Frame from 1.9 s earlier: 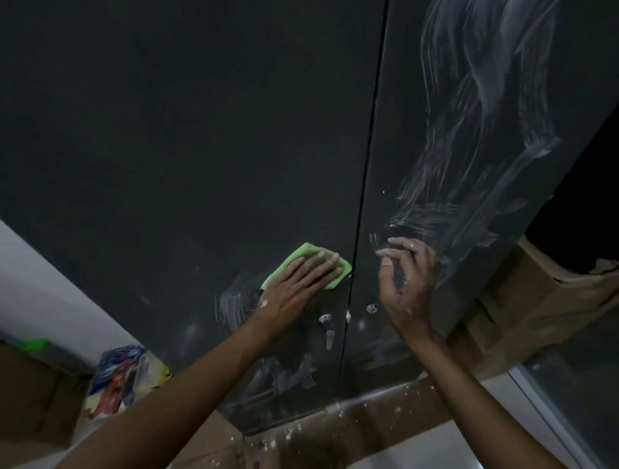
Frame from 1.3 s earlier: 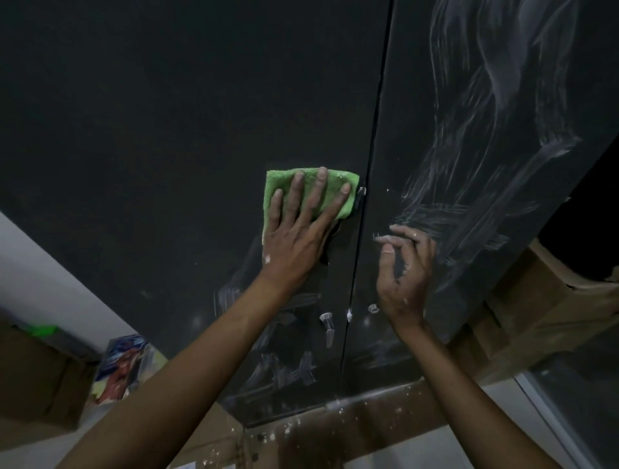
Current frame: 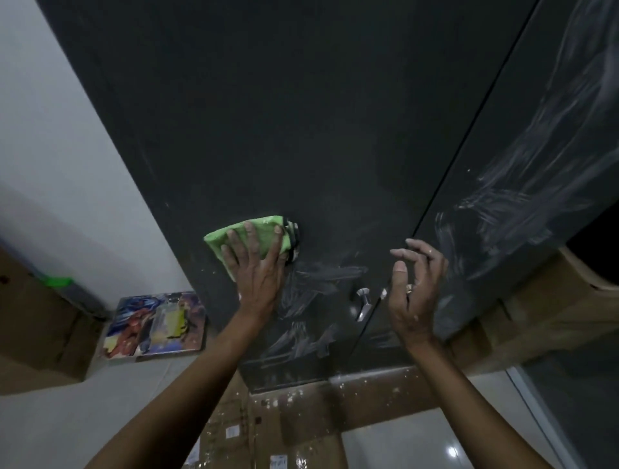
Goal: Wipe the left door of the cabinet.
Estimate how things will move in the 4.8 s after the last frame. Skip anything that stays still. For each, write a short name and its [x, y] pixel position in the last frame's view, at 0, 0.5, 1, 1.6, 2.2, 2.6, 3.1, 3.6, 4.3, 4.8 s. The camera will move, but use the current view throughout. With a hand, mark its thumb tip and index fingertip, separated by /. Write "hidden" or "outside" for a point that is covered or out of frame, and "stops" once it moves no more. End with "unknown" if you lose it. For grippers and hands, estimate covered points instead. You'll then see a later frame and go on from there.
green microfiber cloth: [251, 245] [373, 253] [305, 260] [226, 258] [233, 276] [233, 245] [274, 278] [303, 285] [370, 251] [358, 277]
left hand: [281, 248]/[269, 219] [378, 279]/[397, 239] [320, 277]/[324, 247] [245, 258]/[217, 239] [257, 280]/[236, 256] [259, 252]/[232, 232] [279, 303]/[295, 269] [290, 308]/[327, 283] [358, 270]/[394, 247] [334, 297]/[381, 279]
right hand: [402, 261]/[392, 253] [450, 257]/[438, 248] [409, 246]/[397, 239] [374, 258]/[363, 253] [385, 274]/[370, 269] [386, 292]/[372, 287] [389, 295]/[376, 291] [405, 291]/[389, 290] [432, 286]/[414, 284] [427, 295]/[411, 294]

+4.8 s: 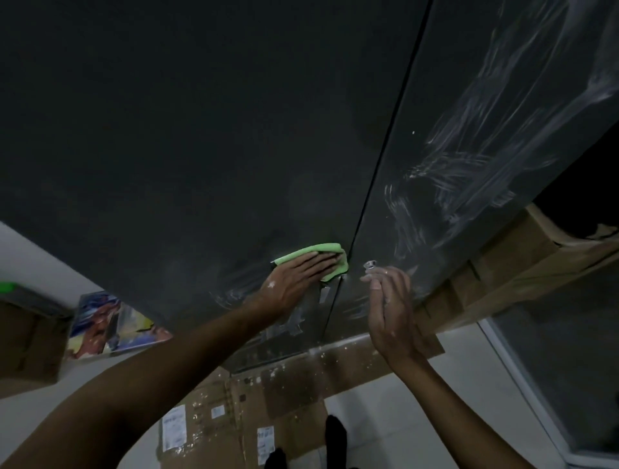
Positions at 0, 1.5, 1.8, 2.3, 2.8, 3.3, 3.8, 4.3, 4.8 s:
green microfiber cloth: [312, 261] [195, 285] [204, 245] [260, 287] [257, 284] [187, 209] [267, 203] [350, 38] outside
left hand: [290, 285]/[336, 262] [191, 303]/[216, 281] [213, 271]/[228, 235] [256, 300]/[288, 288] [247, 298]/[281, 282] [188, 250]/[195, 193] [280, 216]/[296, 181] [378, 64]/outside unknown
right hand: [379, 281]/[364, 279] [328, 279]/[318, 272] [325, 270]/[317, 261] [346, 283]/[338, 277] [338, 283]/[329, 278] [315, 263]/[302, 260] [349, 279]/[334, 279] [420, 201]/[397, 203] [487, 135]/[454, 138]

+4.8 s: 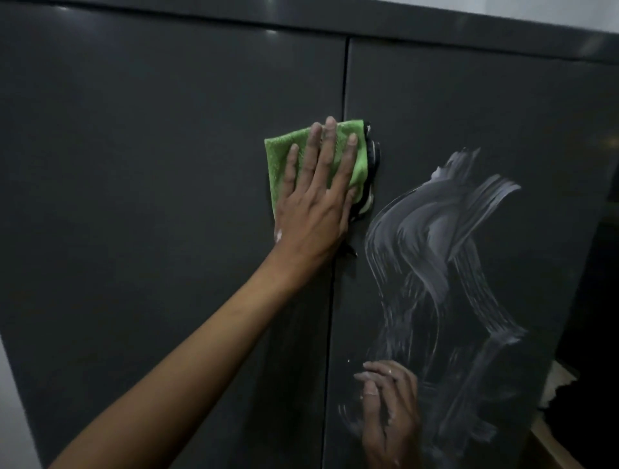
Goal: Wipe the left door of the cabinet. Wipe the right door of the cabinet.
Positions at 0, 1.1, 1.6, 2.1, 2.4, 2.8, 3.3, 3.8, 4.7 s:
green microfiber cloth: [320, 172] [353, 159] [293, 257] [282, 340] [348, 185] [319, 266] [460, 172] [500, 154] [410, 104]
left hand: [347, 184]/[344, 135] [258, 146]/[288, 116] [178, 222]/[199, 195] [189, 291]/[211, 261] [196, 262]/[209, 235] [241, 233]/[248, 207] [315, 223]/[316, 198] [325, 210]/[324, 188] [329, 180]/[328, 154]
right hand: [375, 376]/[356, 374] [316, 160]/[356, 118] [263, 279]/[272, 236] [278, 352]/[251, 324] [326, 193]/[335, 148] [301, 282]/[294, 244] [439, 173]/[457, 134] [472, 137]/[509, 111] [382, 105]/[402, 58]

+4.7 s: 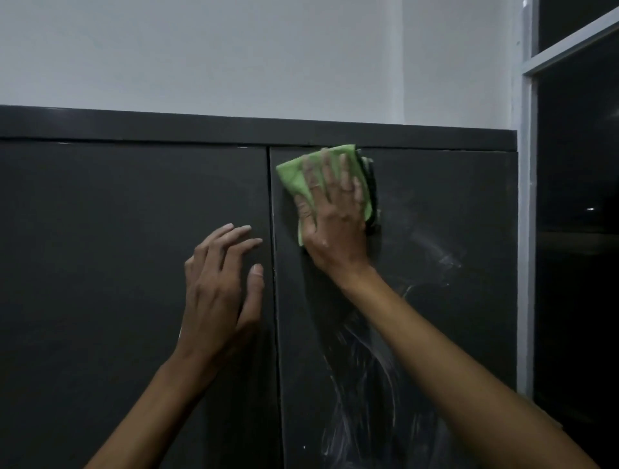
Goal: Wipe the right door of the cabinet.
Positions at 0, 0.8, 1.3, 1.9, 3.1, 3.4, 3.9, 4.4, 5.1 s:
green microfiber cloth: [327, 191] [419, 181] [362, 165] [340, 165] [410, 301] [473, 228] [407, 265] [408, 253] [326, 318]
left hand: [254, 267]/[254, 242] [296, 269]/[297, 248] [299, 252]/[298, 231] [301, 219]/[290, 192] [370, 270]/[361, 247] [381, 289]/[370, 265] [360, 298]/[351, 274] [316, 299]/[309, 276] [297, 322]/[293, 298]
right hand: [303, 194]/[314, 157] [398, 168]/[424, 145] [344, 167]/[347, 133] [313, 177]/[319, 137] [392, 320]/[383, 289] [458, 230]/[467, 200] [384, 285]/[382, 249] [387, 262]/[389, 228] [310, 332]/[302, 298]

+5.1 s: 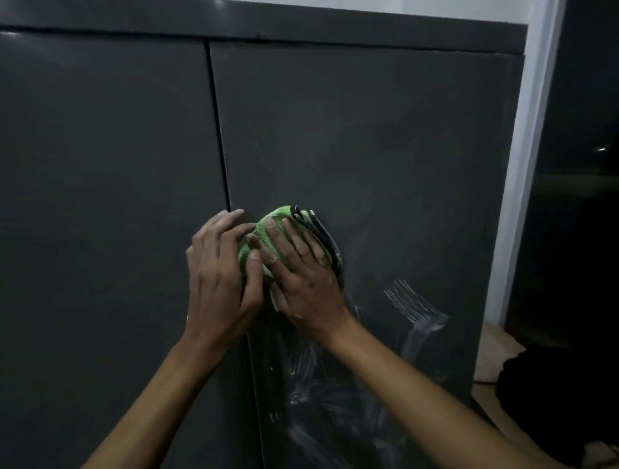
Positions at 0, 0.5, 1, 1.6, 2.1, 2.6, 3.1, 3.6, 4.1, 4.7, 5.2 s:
green microfiber cloth: [289, 250] [462, 249] [296, 275] [444, 292] [345, 309] [357, 247] [293, 383] [295, 277] [290, 377] [299, 352] [415, 323]
left hand: [252, 253]/[250, 228] [276, 262]/[275, 238] [247, 275]/[244, 248] [268, 288]/[265, 263] [265, 292]/[262, 267] [255, 294]/[250, 269] [228, 320]/[226, 295] [231, 333]/[228, 306] [218, 351]/[210, 318] [239, 369]/[229, 336] [300, 353]/[288, 322]
right hand: [273, 264]/[263, 229] [450, 238]/[473, 219] [273, 294]/[274, 257] [427, 289]/[446, 261] [326, 324]/[329, 287] [335, 253]/[345, 220] [287, 403]/[260, 377] [290, 295]/[271, 262] [286, 396]/[258, 368] [289, 373]/[278, 333] [402, 336]/[401, 301]

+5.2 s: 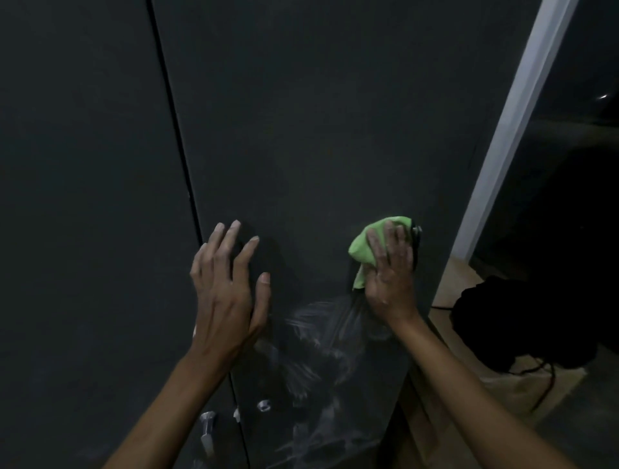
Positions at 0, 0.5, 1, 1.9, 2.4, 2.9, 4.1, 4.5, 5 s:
green microfiber cloth: [384, 249] [380, 244] [412, 224] [393, 314] [422, 235] [392, 317] [375, 278] [248, 313] [354, 320]
left hand: [259, 271]/[249, 239] [271, 270]/[259, 237] [291, 263]/[279, 232] [306, 301]/[292, 273] [301, 302]/[286, 277] [299, 309]/[284, 283] [250, 374]/[221, 342] [206, 392]/[172, 364] [253, 374]/[230, 342]
right hand: [370, 261]/[372, 225] [356, 249]/[378, 218] [392, 235]/[404, 199] [381, 326]/[385, 295] [402, 249]/[418, 216] [382, 331]/[383, 298] [353, 283]/[371, 256] [237, 329]/[226, 299] [348, 332]/[342, 305]

